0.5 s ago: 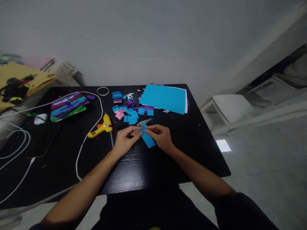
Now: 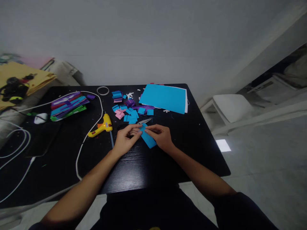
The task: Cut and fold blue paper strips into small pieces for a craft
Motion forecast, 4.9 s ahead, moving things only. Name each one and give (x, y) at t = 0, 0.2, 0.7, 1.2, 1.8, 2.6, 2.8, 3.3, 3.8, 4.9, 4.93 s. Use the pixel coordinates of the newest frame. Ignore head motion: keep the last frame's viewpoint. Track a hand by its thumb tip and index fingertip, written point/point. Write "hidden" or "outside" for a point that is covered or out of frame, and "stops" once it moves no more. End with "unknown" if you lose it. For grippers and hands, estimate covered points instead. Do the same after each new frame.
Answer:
blue paper strip: (149, 139) (149, 139) (148, 139) (148, 140) (137, 128) stops
left hand: (142, 132)/(142, 127) (143, 133)/(142, 128) (143, 133)/(143, 129) (143, 132)/(142, 128) (130, 122)/(130, 124) stops

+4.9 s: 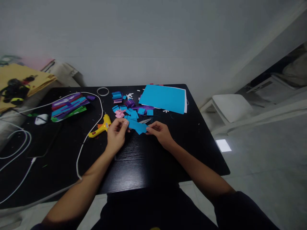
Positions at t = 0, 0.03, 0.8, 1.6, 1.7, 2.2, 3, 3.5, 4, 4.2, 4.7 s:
blue paper strip: (138, 127) (138, 127) (141, 126) (141, 124) (141, 124) (142, 125) (143, 126) (142, 125) (140, 131) (141, 133) (148, 138)
left hand: (129, 121)/(128, 123) (130, 122)/(128, 124) (132, 125)/(131, 127) (132, 125)/(131, 127) (132, 125)/(131, 126) (132, 125)/(132, 126) (133, 125)/(132, 126) (133, 124)/(132, 126) (138, 128)/(137, 128) (140, 130)/(139, 132) (142, 133)/(142, 134)
right hand: (146, 129)/(149, 129) (146, 128)/(149, 129) (151, 123)/(152, 122) (150, 126)/(148, 124) (149, 126)/(148, 124) (151, 124)/(150, 132) (152, 121)/(155, 131) (150, 122)/(151, 130) (147, 126)/(148, 130) (148, 125)/(148, 128) (148, 125)/(147, 126)

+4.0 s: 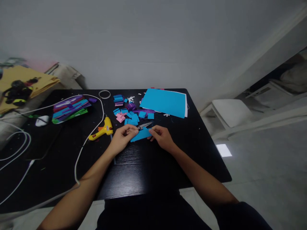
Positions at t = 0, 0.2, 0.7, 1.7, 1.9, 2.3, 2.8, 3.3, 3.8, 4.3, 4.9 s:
blue paper strip: (141, 135) (141, 137) (148, 142) (147, 147) (146, 147) (142, 145) (144, 136) (144, 138) (144, 137) (143, 137) (142, 139)
left hand: (139, 131)/(138, 131) (140, 134)/(139, 136) (143, 137)/(142, 138) (143, 141)/(144, 133) (142, 140)/(143, 133) (141, 135)/(140, 136) (145, 139)/(142, 137) (144, 137)/(141, 138) stops
right hand: (148, 130)/(149, 133) (148, 129)/(149, 132) (149, 129)/(148, 130) (145, 133)/(145, 134) (145, 133)/(144, 134) (146, 132)/(143, 134) (144, 135)/(146, 137) (143, 137)/(144, 137) stops

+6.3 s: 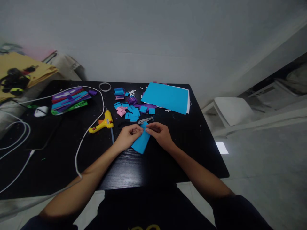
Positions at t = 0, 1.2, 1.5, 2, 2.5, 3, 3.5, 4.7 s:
blue paper strip: (141, 142) (146, 125) (145, 124) (145, 124) (145, 123) (145, 122) (145, 121) (141, 145)
left hand: (144, 131)/(143, 133) (140, 126)/(138, 125) (139, 124)/(137, 124) (138, 124)/(136, 124) (138, 122)/(135, 124) (137, 122)/(135, 124) (137, 123)/(134, 124) (144, 133)/(142, 136)
right hand: (146, 130)/(146, 127) (155, 120)/(156, 121) (154, 121)/(155, 121) (154, 120)/(154, 121) (155, 119)/(154, 121) (154, 120)/(154, 122) (154, 121)/(154, 123) (145, 133)/(145, 134)

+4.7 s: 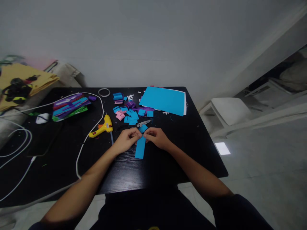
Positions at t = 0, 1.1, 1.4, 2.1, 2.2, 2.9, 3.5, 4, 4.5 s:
blue paper strip: (141, 148) (140, 141) (140, 141) (141, 143) (141, 142) (144, 147) (145, 148) (147, 144) (142, 149)
left hand: (143, 136)/(141, 138) (141, 130)/(138, 134) (139, 129)/(137, 134) (140, 130)/(138, 133) (139, 129)/(138, 133) (143, 132)/(140, 135) (142, 137)/(141, 137) stops
right hand: (143, 136)/(144, 137) (140, 144)/(141, 143) (139, 143)/(142, 143) (139, 146)/(142, 145) (139, 145)/(142, 144) (141, 138)/(143, 138) (142, 138)/(143, 138) (144, 134)/(146, 135) (142, 137)/(143, 137)

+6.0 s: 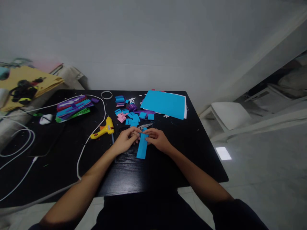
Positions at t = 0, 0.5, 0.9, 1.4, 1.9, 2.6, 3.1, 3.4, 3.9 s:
left hand: (141, 134)/(142, 133) (142, 136)/(142, 135) (142, 137)/(144, 134) (143, 137)/(145, 134) (143, 136)/(144, 134) (142, 141)/(147, 139) (143, 140)/(144, 137) stops

